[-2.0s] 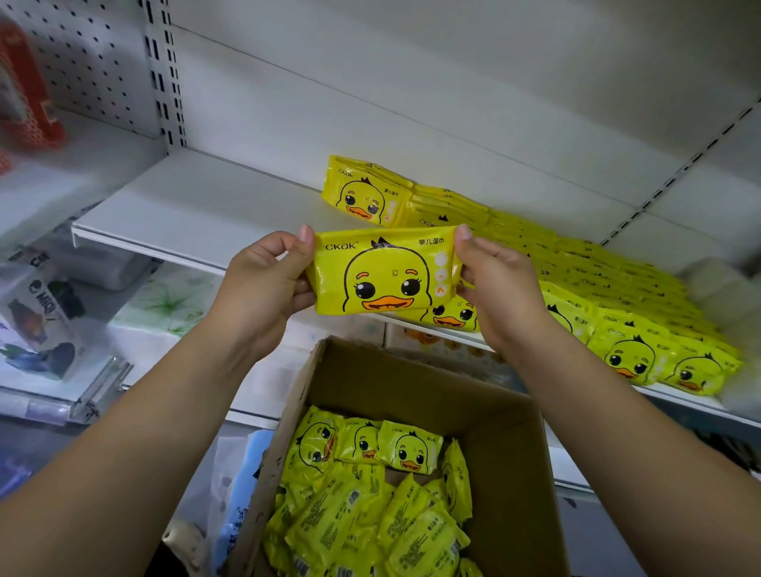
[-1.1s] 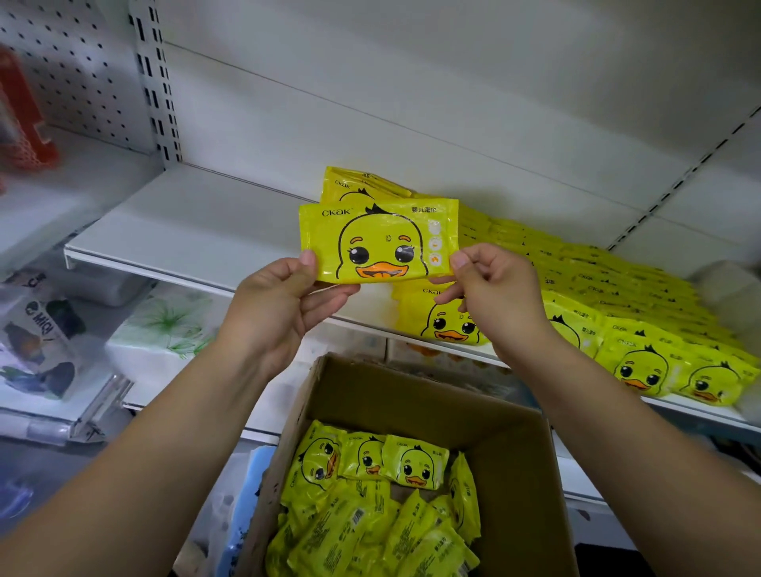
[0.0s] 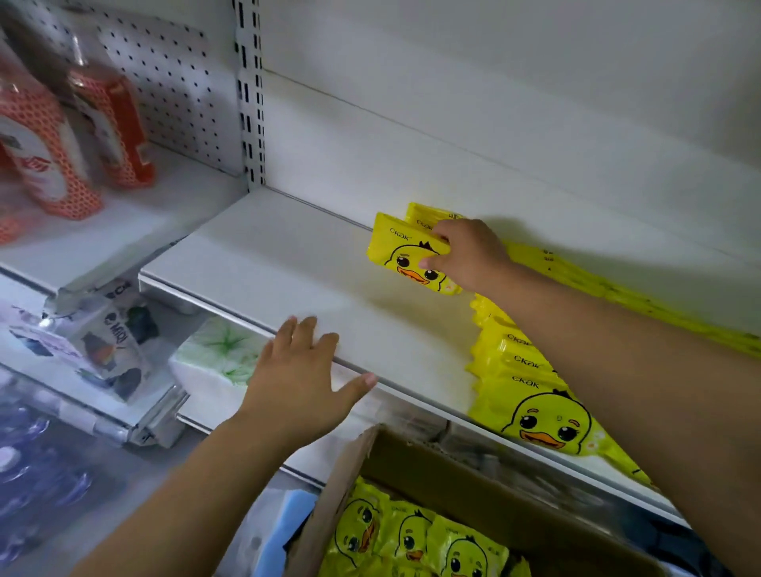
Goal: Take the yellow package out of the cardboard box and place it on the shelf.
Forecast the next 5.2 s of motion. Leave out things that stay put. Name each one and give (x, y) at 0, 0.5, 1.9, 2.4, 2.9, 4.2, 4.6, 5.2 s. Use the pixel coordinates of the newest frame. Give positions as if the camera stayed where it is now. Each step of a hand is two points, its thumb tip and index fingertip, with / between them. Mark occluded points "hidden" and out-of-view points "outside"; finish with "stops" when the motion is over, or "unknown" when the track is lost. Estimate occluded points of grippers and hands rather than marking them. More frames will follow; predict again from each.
yellow duck wipes pack: (414, 255) (428, 254) hidden (454, 283) stops
left hand: (375, 366)/(338, 331) (368, 363)/(335, 329) (332, 545)/(303, 538) (343, 548)/(307, 546) (349, 551)/(312, 549) outside outside (465, 563)/outside
right hand: (420, 264)/(436, 251) (430, 266)/(456, 226) outside outside outside outside outside outside

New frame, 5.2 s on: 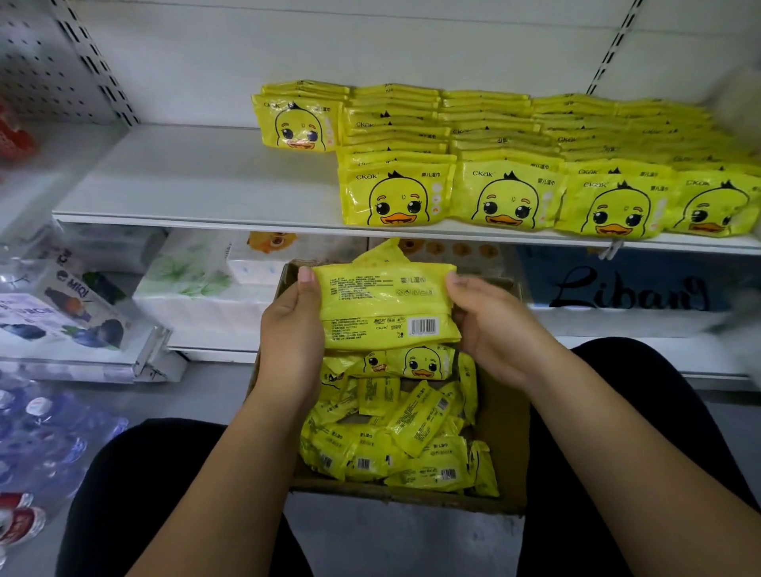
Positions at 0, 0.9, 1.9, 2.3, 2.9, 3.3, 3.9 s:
yellow duck wipes pack: (384, 305) (395, 285) (415, 321) (379, 287) (262, 117) (288, 134) (298, 132)
yellow duck wipes pack: (371, 268) (371, 336) (360, 330) (326, 321) (185, 211) (184, 208) (221, 179)
left hand: (307, 268)/(347, 284) (343, 263)/(388, 279) (364, 275)/(371, 299) (339, 250)/(342, 262) (159, 211)/(149, 219) (158, 215)/(151, 222) (197, 180)/(188, 181)
right hand: (443, 280)/(426, 288) (377, 355)/(369, 309) (457, 261)/(455, 264) (377, 242)/(388, 227) (264, 122)/(268, 92) (287, 138)/(281, 109) (268, 109)/(274, 99)

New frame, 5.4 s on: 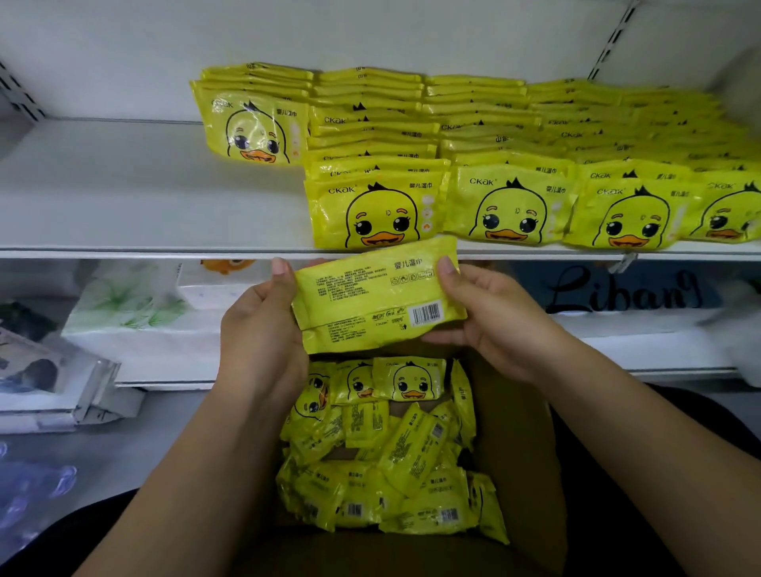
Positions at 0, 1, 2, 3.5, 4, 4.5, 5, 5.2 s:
yellow duck wipes pack: (378, 295) (415, 293) (282, 296) (243, 143) (250, 141) stops
yellow duck wipes pack: hidden hidden hidden hidden (390, 464) (407, 458) (374, 431) (319, 450)
left hand: (283, 263)/(310, 274) (323, 294)/(343, 322) (218, 276)/(191, 273) (220, 271)/(178, 246) (260, 365)/(234, 366) (233, 399)/(236, 424) (230, 396)/(233, 430) (231, 397)/(231, 432)
right hand: (439, 267)/(415, 278) (496, 296)/(499, 272) (284, 316)/(283, 222) (230, 152)/(237, 95) (321, 350)/(322, 328) (414, 447)/(394, 414) (367, 429)/(379, 407) (317, 443)/(337, 422)

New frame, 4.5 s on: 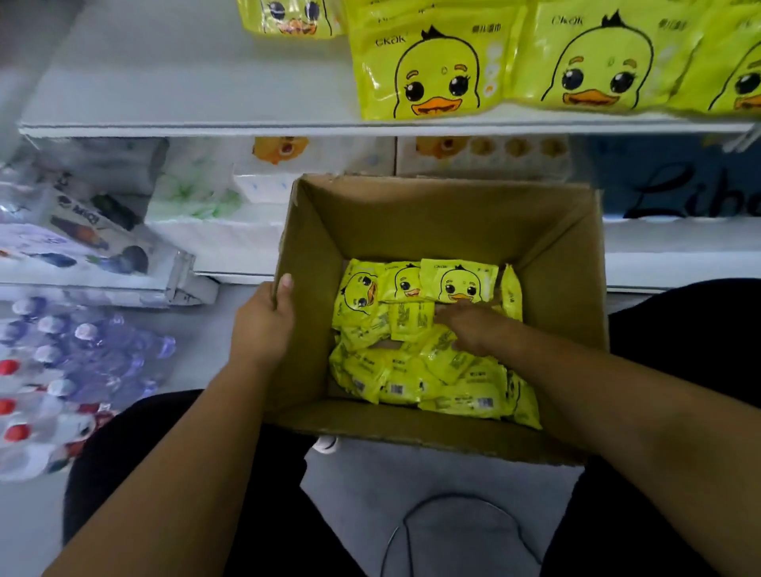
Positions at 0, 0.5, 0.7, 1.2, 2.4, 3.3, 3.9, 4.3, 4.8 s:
yellow duck wipes pack: (446, 351) (415, 324) (363, 336) (347, 352) (532, 375) (571, 371) (571, 414) (566, 451) (531, 385)
yellow duck wipes pack: hidden hidden hidden (355, 380) (404, 372) (401, 363) (393, 348) (389, 349) (349, 340)
left hand: (285, 275)/(288, 301) (282, 273)/(285, 303) (282, 274)/(284, 306) (281, 274)/(280, 304) (395, 354)/(433, 342) (443, 346)/(453, 339) (422, 341)/(444, 364) (400, 358)/(397, 376) (351, 334)/(391, 330)
right hand: (454, 344)/(436, 314) (409, 322)/(422, 307) (362, 330)/(382, 317) (343, 361)/(362, 335) (527, 374)/(481, 340) (617, 297)/(568, 287) (586, 293)/(579, 316) (582, 303)/(589, 334) (570, 314)/(540, 319)

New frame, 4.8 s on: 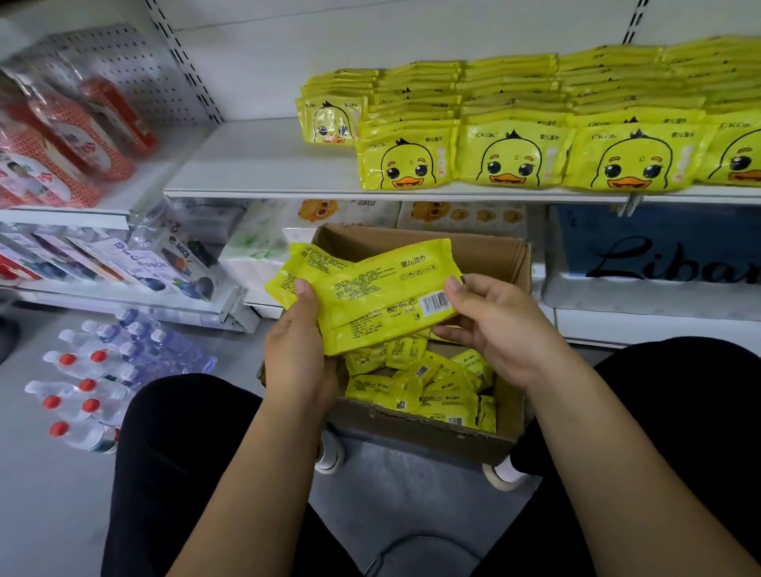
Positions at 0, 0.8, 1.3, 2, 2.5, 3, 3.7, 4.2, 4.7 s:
yellow duck wipes pack: (388, 295) (370, 241) (278, 188) (263, 164) (296, 124) (319, 128) stops
yellow duck wipes pack: (309, 281) (301, 296) (247, 200) (223, 168) (209, 176) (235, 168) (320, 210) (364, 269) (387, 262)
left hand: (310, 278)/(334, 280) (299, 269)/(325, 296) (253, 184)/(295, 200) (235, 174)/(253, 174) (231, 173)/(219, 164) (253, 167)/(242, 157) (325, 215)/(293, 197) (323, 263)/(330, 271) (345, 238)/(358, 249)
right hand: (445, 285)/(431, 290) (420, 237)/(409, 236) (279, 230)/(274, 211) (279, 169)/(287, 168) (300, 126)/(306, 100) (327, 124)/(325, 104) (350, 212)/(353, 213) (417, 261)/(413, 274) (448, 256)/(438, 261)

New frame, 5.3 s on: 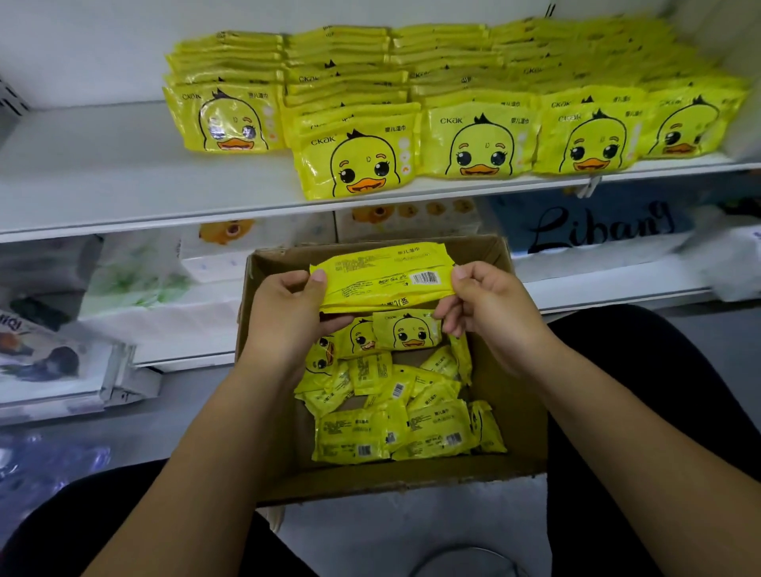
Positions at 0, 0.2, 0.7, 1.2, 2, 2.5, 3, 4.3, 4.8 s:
yellow duck wipes pack: (383, 277) (388, 280) (369, 288) (302, 261) (204, 128) (226, 133) stops
yellow duck wipes pack: (408, 330) (408, 330) (408, 330) (408, 330) (408, 330) (408, 330) (408, 330) (367, 325) (367, 324)
left hand: (319, 271)/(322, 279) (336, 269)/(344, 284) (306, 252)/(313, 256) (234, 208)/(249, 240) (200, 220)/(171, 203) (220, 220)/(200, 206) (262, 271)/(225, 270) (257, 291)/(252, 315) (258, 284)/(250, 310)
right hand: (451, 273)/(445, 287) (454, 272)/(446, 269) (441, 249)/(450, 280) (359, 215)/(366, 200) (208, 122)/(213, 93) (233, 130)/(234, 86) (296, 262)/(305, 248) (361, 328)/(362, 334) (367, 334)/(370, 336)

